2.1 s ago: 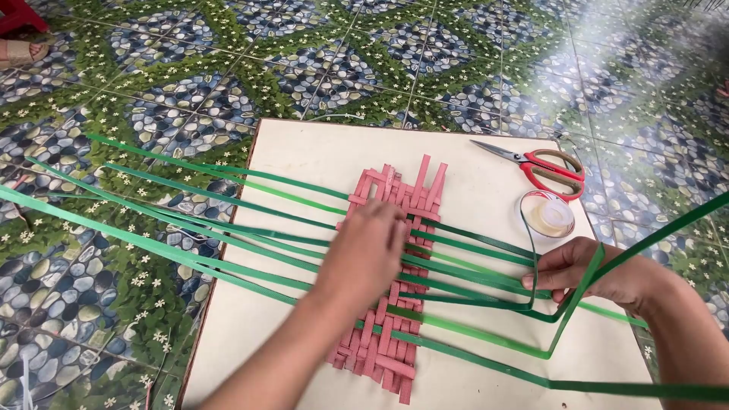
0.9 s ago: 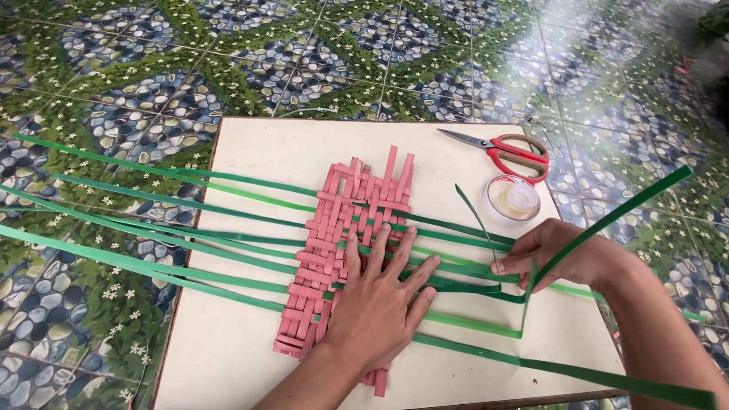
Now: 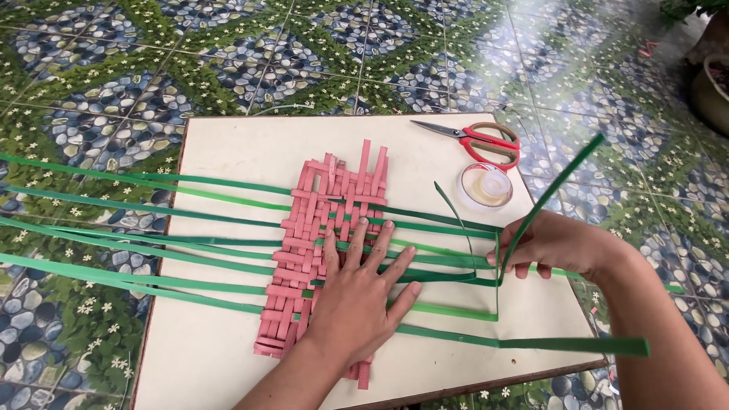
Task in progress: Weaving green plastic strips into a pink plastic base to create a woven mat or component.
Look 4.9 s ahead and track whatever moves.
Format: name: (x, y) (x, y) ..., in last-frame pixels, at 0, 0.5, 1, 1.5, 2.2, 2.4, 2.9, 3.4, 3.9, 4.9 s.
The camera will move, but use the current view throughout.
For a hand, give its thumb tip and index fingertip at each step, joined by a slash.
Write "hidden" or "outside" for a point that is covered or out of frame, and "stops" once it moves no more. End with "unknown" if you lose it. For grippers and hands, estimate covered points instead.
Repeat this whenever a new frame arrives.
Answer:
mint green plastic strip: (461, 262) (467, 263) (467, 263) (467, 265) (485, 256) (480, 256) (474, 257) (473, 260) (481, 259) (493, 260)
left hand: (421, 289)/(415, 248) (422, 288)/(417, 247) (422, 289)/(417, 246) (424, 290)/(417, 247) (419, 288)/(415, 227) (431, 295)/(419, 231) (447, 315)/(438, 289) (446, 318)/(432, 267) (457, 323)/(431, 266) (455, 332)/(428, 266)
right hand: (494, 264)/(501, 271) (483, 265)/(515, 265) (484, 266)/(509, 278) (486, 272)/(525, 282) (541, 238)/(536, 252) (542, 225)/(533, 236) (548, 213)/(532, 234) (545, 220)/(532, 235) (540, 202)/(498, 229) (571, 191)/(512, 250)

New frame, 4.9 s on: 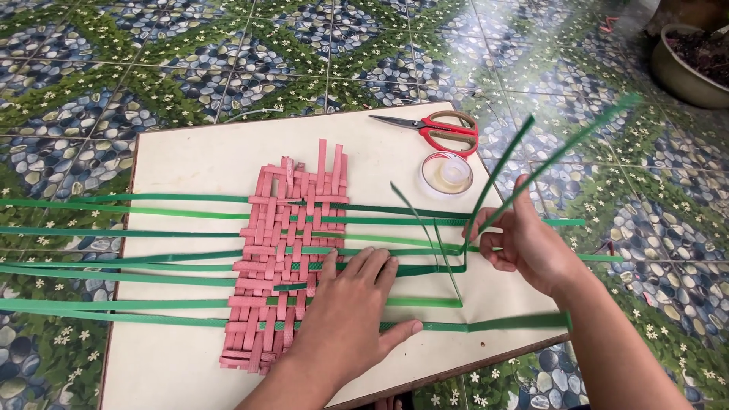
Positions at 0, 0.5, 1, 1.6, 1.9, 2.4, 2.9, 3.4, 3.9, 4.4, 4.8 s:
lime green plastic strip: (444, 245) (444, 245) (444, 245) (499, 231) (500, 235) (499, 232) (456, 232) (456, 235) (452, 239) (440, 228) (442, 216)
left hand: (422, 324)/(393, 262) (392, 299)/(387, 238) (351, 331)/(320, 241) (355, 335)/(319, 244) (356, 337)/(318, 244) (356, 340)/(319, 246) (356, 338)/(318, 245) (353, 333)/(318, 244) (353, 333)/(332, 248) stops
right hand: (521, 174)/(473, 237) (570, 177)/(528, 198) (594, 216)/(614, 230) (609, 204)/(626, 200) (605, 197)/(628, 185) (602, 193)/(620, 193) (603, 187)/(622, 176) (593, 200)/(611, 174) (545, 184)/(543, 153) (512, 158)/(505, 128) (502, 163)/(492, 135)

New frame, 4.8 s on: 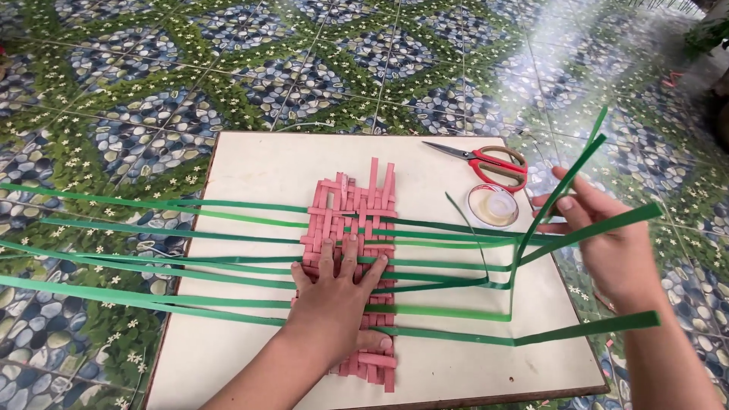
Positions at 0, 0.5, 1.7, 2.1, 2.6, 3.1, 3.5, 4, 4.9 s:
lime green plastic strip: (496, 244) (497, 253) (484, 251) (477, 251) (476, 248) (476, 251) (470, 253) stops
left hand: (391, 345)/(382, 257) (391, 347)/(381, 257) (368, 227)/(364, 207) (377, 222)/(381, 229) (360, 226)/(356, 240) (352, 227)/(348, 242) (348, 230)/(344, 242) (341, 229)/(340, 239) (344, 237)/(344, 242)
right hand: (560, 202)/(551, 174) (565, 213)/(554, 180) (470, 225)/(464, 232) (460, 227)/(461, 236) (499, 228)/(488, 228) (488, 234)/(493, 249) (481, 240)/(484, 254) (475, 246)/(485, 256) (480, 248)/(480, 254)

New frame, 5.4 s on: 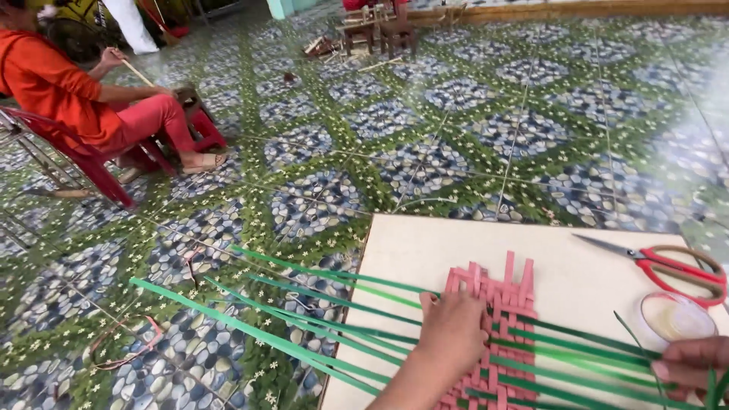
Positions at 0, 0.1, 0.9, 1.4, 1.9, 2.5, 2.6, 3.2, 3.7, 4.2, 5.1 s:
lime green plastic strip: (632, 374) (636, 373) (643, 373) (648, 374) (646, 379) (630, 378) (629, 378) (630, 377) (654, 384) (657, 381) (661, 377)
teal green plastic strip: (627, 359) (627, 359) (627, 359) (627, 359) (627, 359) (627, 359) (627, 359) (627, 359) (627, 359) (627, 359) (677, 365)
left hand: (481, 339)/(480, 341) (474, 340)/(480, 338) (527, 377)/(497, 332) (523, 376)/(491, 362) (523, 381)/(491, 365) (521, 382)/(496, 373) (520, 380)/(497, 374) (510, 379)/(495, 371) (511, 376)/(498, 371) (522, 380)/(495, 363) (496, 326)/(489, 319)
right hand: (650, 363)/(664, 381) (652, 365)/(657, 378) (654, 373)/(690, 388) (666, 374)/(666, 386) (663, 381)/(681, 400) (649, 382)/(688, 401) (650, 384)/(689, 394) (650, 384)/(706, 398) (677, 390)/(686, 402) (673, 389)/(706, 398) outside/(717, 338)

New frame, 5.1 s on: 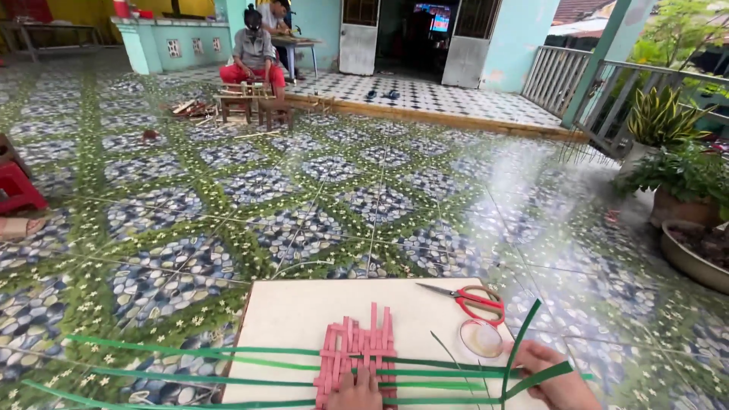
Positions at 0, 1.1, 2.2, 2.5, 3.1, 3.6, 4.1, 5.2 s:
teal green plastic strip: (484, 374) (490, 372) (475, 369) (477, 370) (480, 371) (500, 374) (503, 376) (483, 348)
left hand: (371, 377)/(365, 372) outside/(378, 377) outside/(392, 383) stops
right hand: (509, 350)/(503, 349) (527, 343)/(508, 355) (503, 333)/(485, 384) (506, 328)/(487, 386) (515, 328)/(492, 384) (616, 351)/(617, 364) (568, 365)/(569, 373) (547, 312)/(516, 312)

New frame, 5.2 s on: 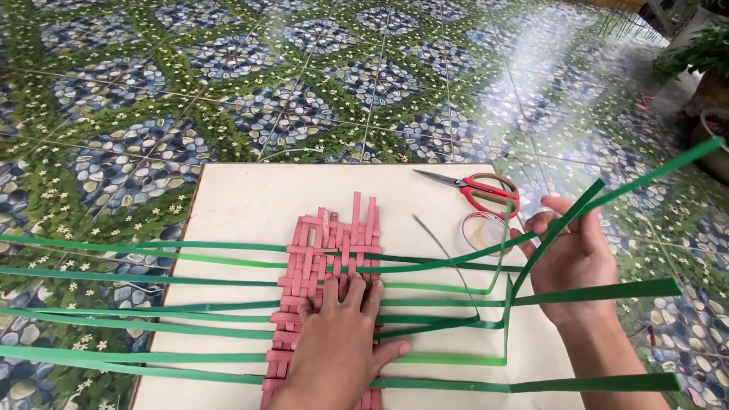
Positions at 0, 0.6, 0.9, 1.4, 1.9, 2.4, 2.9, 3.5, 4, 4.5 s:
teal green plastic strip: (496, 248) (481, 269) (469, 271) (458, 272) (458, 272) (474, 265) (472, 269) (465, 271) (463, 272) (457, 271)
left hand: (411, 344)/(375, 281) (412, 343)/(376, 280) (412, 342)/(378, 281) (342, 308)/(344, 277) (375, 251)/(376, 256) (360, 255)/(359, 267) (354, 259)/(350, 272) (349, 257)/(351, 263) (340, 255)/(347, 259) (319, 241)/(335, 242)
right hand: (592, 204)/(547, 203) (483, 219)/(486, 253) (455, 237)/(484, 270) (447, 250)/(474, 270) (448, 250)/(461, 270) (485, 241)/(479, 241) (486, 256)/(476, 259) (475, 261)/(491, 273) (469, 262)/(482, 274) (466, 267)/(466, 273)

